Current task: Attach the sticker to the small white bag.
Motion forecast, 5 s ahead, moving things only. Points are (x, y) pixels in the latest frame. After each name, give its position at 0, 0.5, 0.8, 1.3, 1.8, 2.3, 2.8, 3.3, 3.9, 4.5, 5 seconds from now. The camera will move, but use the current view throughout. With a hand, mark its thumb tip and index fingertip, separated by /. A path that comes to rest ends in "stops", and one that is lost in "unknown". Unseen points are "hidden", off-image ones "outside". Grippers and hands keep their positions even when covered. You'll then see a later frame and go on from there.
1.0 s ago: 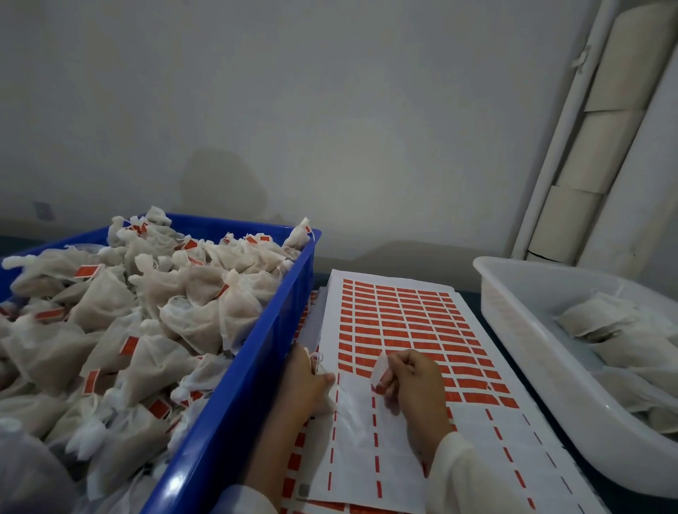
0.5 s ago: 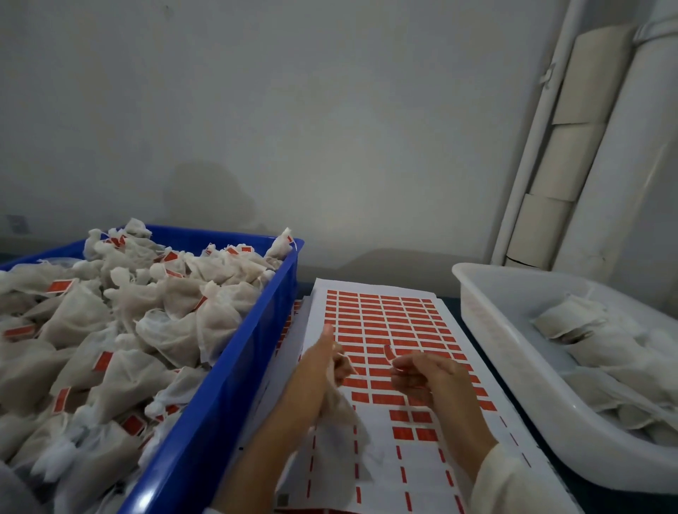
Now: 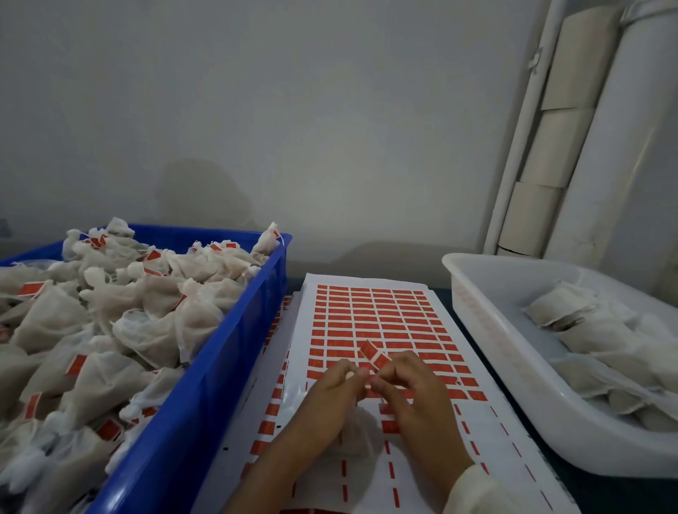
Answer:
red sticker: (374, 356) (410, 342) (379, 364) (380, 368) (377, 366) (376, 375) (375, 380) (379, 381) (379, 381) (382, 390) (377, 381)
left hand: (361, 359)/(364, 368) (360, 366)/(367, 377) (362, 362)/(366, 367) (374, 368)/(375, 372) (377, 366)/(375, 370) (368, 364)/(372, 372) (366, 369)/(368, 376) (373, 372)/(370, 376) (376, 377)/(371, 382) (374, 370)/(376, 377) (368, 369)/(370, 375)
right hand: (368, 372)/(367, 378) (414, 346)/(415, 343) (384, 365)/(386, 363) (387, 368)/(388, 367) (382, 368)/(386, 367) (400, 360)/(395, 349) (389, 373)/(383, 393) (396, 367)/(394, 388) (378, 377)/(384, 366) (392, 387)/(388, 384) (383, 383)/(379, 384)

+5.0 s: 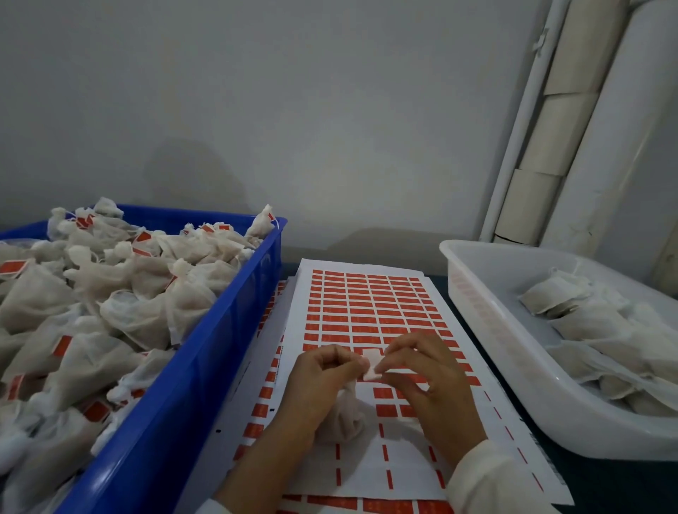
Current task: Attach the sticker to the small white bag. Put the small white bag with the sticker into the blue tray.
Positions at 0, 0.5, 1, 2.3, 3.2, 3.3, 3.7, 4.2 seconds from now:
small white cloth bag: (345, 418) (349, 418) (351, 420) (355, 415) (307, 336) (262, 313) (116, 346) hidden
red sticker: (372, 365) (381, 370) (381, 370) (375, 370) (336, 323) (298, 298) (131, 331) hidden
left hand: (363, 353)/(366, 359) (371, 360)/(374, 362) (374, 362)/(379, 369) (373, 369)/(371, 372) (302, 325)/(293, 316) (244, 287)/(234, 285) (120, 360)/(96, 360) unknown
right hand: (378, 367)/(374, 368) (380, 357)/(380, 365) (379, 355)/(383, 366) (374, 357)/(370, 377) (319, 349)/(310, 333) (276, 325)/(265, 308) (141, 348)/(119, 342) unknown

